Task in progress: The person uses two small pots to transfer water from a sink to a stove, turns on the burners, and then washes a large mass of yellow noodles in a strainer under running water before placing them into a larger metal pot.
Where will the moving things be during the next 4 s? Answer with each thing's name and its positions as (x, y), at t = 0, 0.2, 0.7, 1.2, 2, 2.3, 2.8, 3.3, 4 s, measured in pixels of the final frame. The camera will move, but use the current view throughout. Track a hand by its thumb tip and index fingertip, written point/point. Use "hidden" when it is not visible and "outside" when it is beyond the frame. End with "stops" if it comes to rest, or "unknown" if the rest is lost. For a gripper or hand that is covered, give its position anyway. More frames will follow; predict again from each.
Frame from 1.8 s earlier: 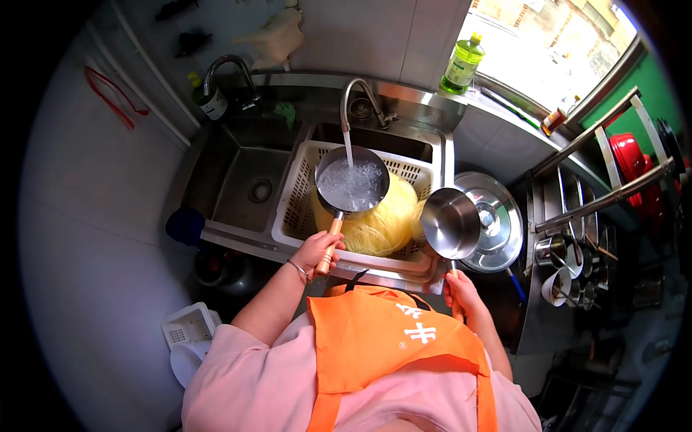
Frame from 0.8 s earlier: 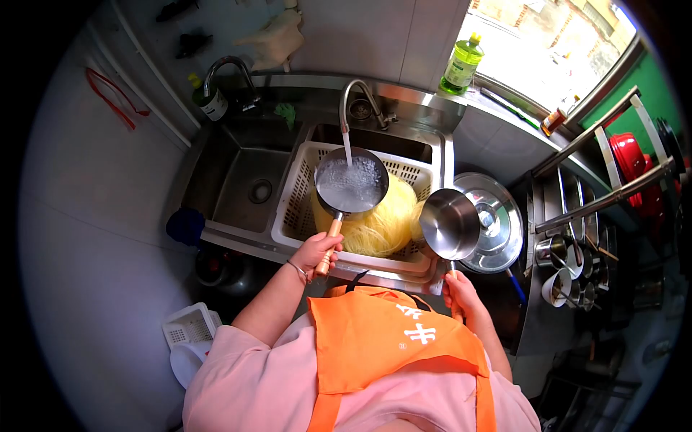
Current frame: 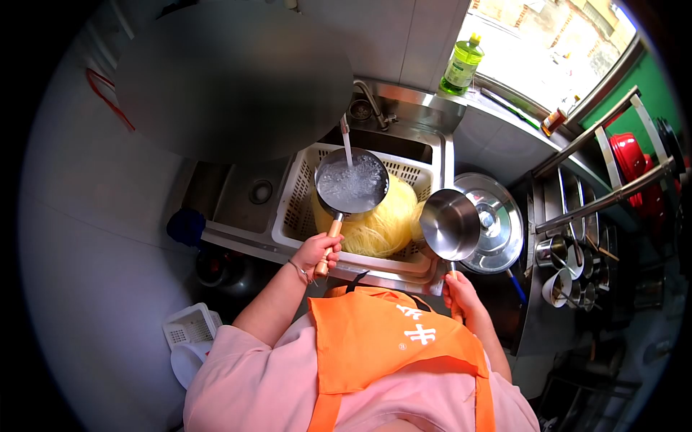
steel saucepan with wooden handle: (351, 181) (351, 182) (345, 185) (289, 195) (269, 200) (311, 189) (529, 292) (592, 357) (627, 326)
steel saucepan with wooden handle: (450, 224) (450, 225) (449, 216) (377, 179) (365, 178) stops
left hand: (338, 235)/(342, 236) (340, 235)/(339, 237) (331, 248)/(328, 244) (278, 274)/(277, 266) (245, 283)/(246, 275) (266, 285)/(267, 274) (493, 380)/(494, 370) (576, 396)/(576, 393) (624, 352)/(623, 348)
right hand: (447, 273)/(444, 277) (447, 273)/(445, 277) (450, 265)/(448, 270) (392, 226)/(397, 233) (406, 220)/(403, 222) (444, 281)/(440, 282) (498, 395)/(494, 394) outside (561, 416)/(557, 416)

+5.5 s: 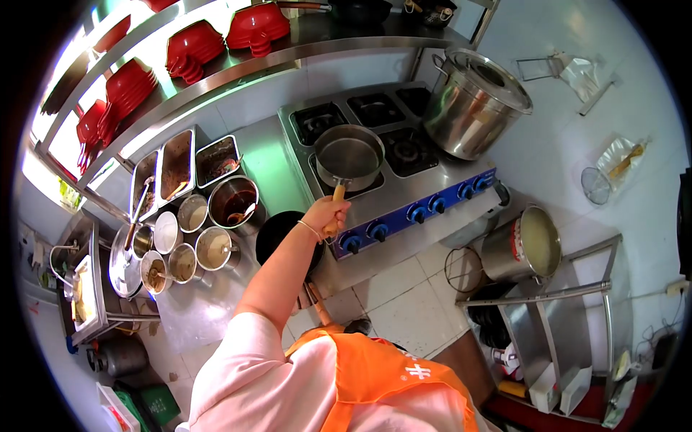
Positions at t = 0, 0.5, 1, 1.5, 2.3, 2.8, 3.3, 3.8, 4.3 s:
left hand: (350, 201)/(343, 200) (323, 190)/(332, 201) (272, 342)/(274, 342) (289, 367)/(291, 367) (302, 397)/(305, 396) (301, 409)/(303, 407) (292, 423)/(294, 422) outside outside
right hand: (431, 363)/(428, 367) (432, 327)/(429, 333) (377, 237)/(385, 234) (375, 234)/(377, 235) (373, 238)/(378, 240) (371, 235)/(373, 233) (382, 254)/(389, 238) (375, 254)/(380, 234) (362, 341)/(362, 338)

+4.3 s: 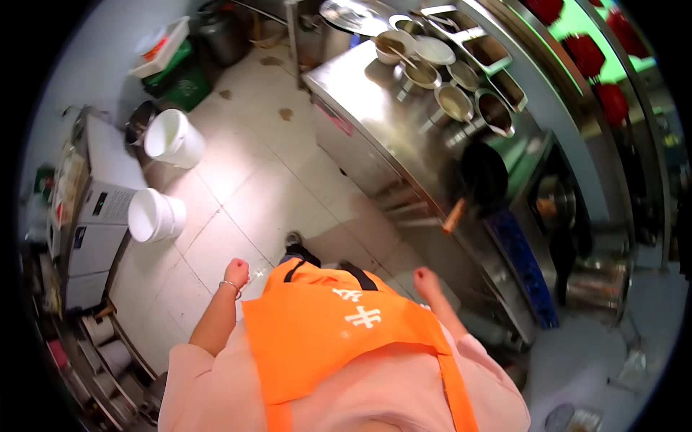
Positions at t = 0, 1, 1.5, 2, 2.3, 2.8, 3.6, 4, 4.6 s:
left hand: (246, 261)/(246, 264) (174, 144)/(175, 148) (207, 10)/(210, 12) outside outside outside outside outside outside
right hand: (415, 271)/(416, 270) (276, 98)/(279, 101) (272, 9)/(273, 12) outside outside outside outside outside outside

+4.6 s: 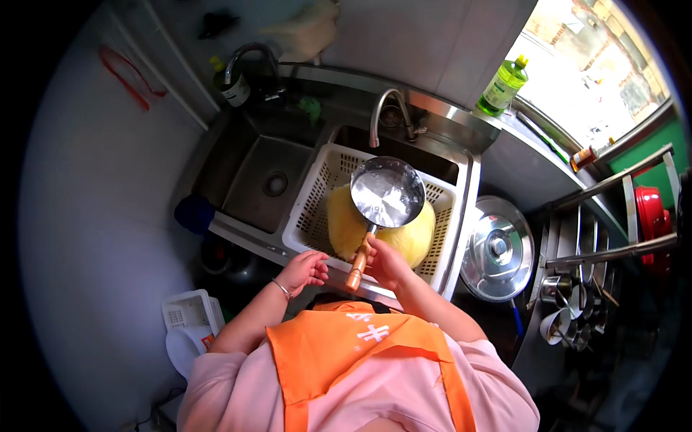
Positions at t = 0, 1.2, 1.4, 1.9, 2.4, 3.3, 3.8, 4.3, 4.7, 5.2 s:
steel saucepan with wooden handle: (387, 192) (404, 209) (408, 213) (412, 214) (420, 244) outside outside outside (594, 425) (618, 385)
right hand: (370, 236)/(363, 240) (386, 263)/(389, 266) (390, 268)/(394, 271) (397, 272)/(401, 274) (400, 315)/(402, 311) outside outside outside outside (609, 406)/(609, 405)

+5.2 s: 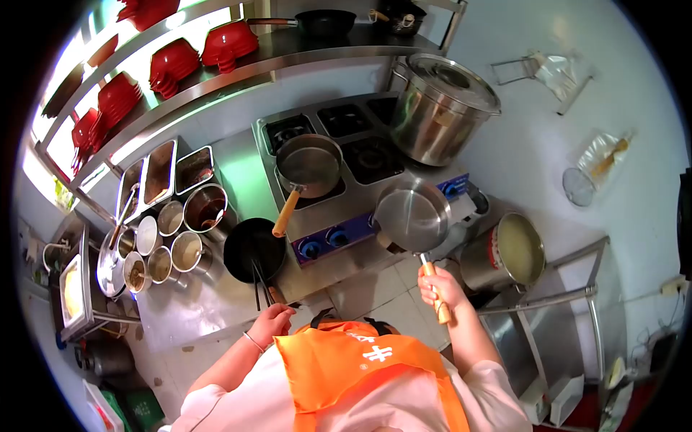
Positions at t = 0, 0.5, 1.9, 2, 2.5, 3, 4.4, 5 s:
steel saucepan with wooden handle: (412, 216) (383, 158) (373, 147) stops
black and blue stove knob: (401, 212) (401, 212) (401, 212) (401, 212) (400, 210) (399, 209) (397, 211) (397, 226)
left hand: (291, 309)/(294, 313) (307, 322)/(309, 324) (336, 300)/(337, 303) (343, 299)/(344, 302) (352, 322)/(353, 323) (358, 386)/(359, 385) (362, 425)/(364, 424) outside/(363, 431)
right hand: (425, 276)/(422, 273) (411, 191)/(409, 192) (413, 194)/(415, 203) (409, 213)/(413, 213) (401, 213)/(405, 210) (398, 213)/(398, 211) (396, 215)/(398, 211) (400, 231)/(400, 218)

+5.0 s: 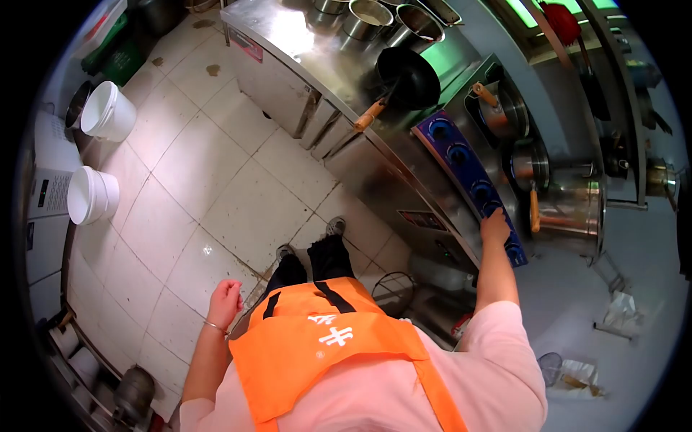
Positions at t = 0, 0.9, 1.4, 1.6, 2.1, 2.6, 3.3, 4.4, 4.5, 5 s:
left hand: (237, 282)/(240, 283) (188, 180)/(192, 182) (130, 173)/(133, 177) (134, 206)/(135, 214) (100, 57)/(101, 61) unknown
right hand: (488, 215)/(499, 211) (297, 146)/(298, 142) (206, 0)/(208, 2) outside outside outside outside outside stops

